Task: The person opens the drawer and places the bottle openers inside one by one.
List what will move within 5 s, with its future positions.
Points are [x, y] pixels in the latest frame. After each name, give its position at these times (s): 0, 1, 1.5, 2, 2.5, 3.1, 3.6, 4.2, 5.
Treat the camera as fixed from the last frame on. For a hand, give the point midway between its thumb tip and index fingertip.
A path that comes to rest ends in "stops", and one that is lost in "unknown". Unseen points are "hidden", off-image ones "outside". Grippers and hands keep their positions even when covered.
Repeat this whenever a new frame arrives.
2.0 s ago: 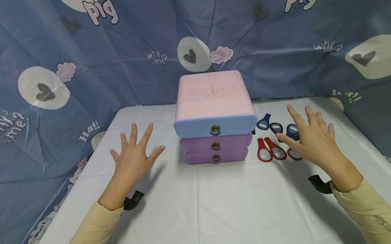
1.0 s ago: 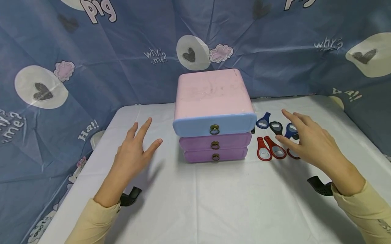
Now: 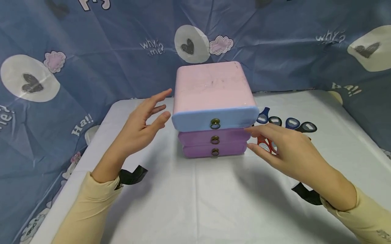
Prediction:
light blue drawer: [215, 119] [215, 119] [215, 119] [215, 119] [215, 119] [216, 121] [217, 129] [218, 139] [218, 146]
left hand: [166, 103] [175, 103] stops
right hand: [244, 140] [212, 140] [211, 142] [210, 140] [213, 137] [215, 139] [216, 148] [217, 168] [219, 184]

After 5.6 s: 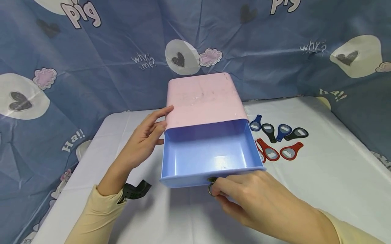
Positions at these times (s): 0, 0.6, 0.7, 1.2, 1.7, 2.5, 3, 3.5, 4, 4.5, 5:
right hand: [215, 199] [215, 208] [219, 204] [256, 159] [285, 118] [302, 102] [306, 112] [304, 124] [298, 129] stops

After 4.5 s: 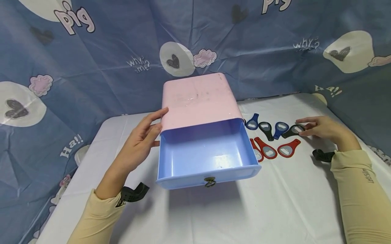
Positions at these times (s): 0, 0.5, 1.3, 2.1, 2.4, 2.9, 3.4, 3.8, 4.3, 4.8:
black bottle opener: [294, 131] [294, 130] [295, 130] [298, 131] [303, 131] [303, 124] [301, 120] [300, 116] [296, 113] [288, 106]
right hand: [295, 128] [294, 128] [297, 129] [299, 130] [303, 128] [307, 121] [305, 116] [306, 111] [305, 108] [299, 99]

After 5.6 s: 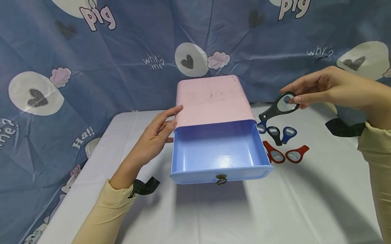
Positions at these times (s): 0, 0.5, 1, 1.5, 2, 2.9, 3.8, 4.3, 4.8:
black bottle opener: [281, 106] [264, 106] [239, 115] [222, 130] [212, 141] [203, 152] [203, 158] stops
right hand: [285, 97] [266, 97] [239, 104] [217, 119] [207, 131] [198, 142] [205, 135] [229, 117] [263, 105]

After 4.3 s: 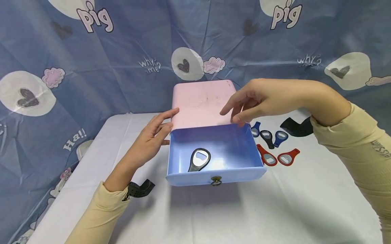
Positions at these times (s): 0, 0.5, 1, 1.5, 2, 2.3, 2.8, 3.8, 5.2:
blue bottle opener: [280, 138] [280, 138] [280, 138] [280, 138] [280, 138] [280, 138] [282, 137] [282, 137] [289, 136]
right hand: [225, 120] [257, 109] [276, 113] [283, 124] [281, 133] [279, 134] [278, 135] [278, 136] [285, 135]

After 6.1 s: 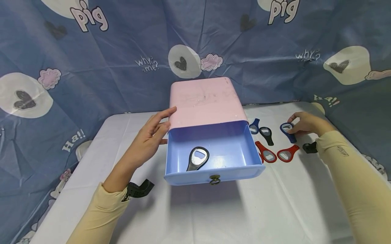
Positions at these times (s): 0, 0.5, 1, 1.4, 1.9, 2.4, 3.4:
blue bottle opener: [289, 131] [290, 130] [291, 124] [291, 120] [288, 113] [283, 107] [268, 103]

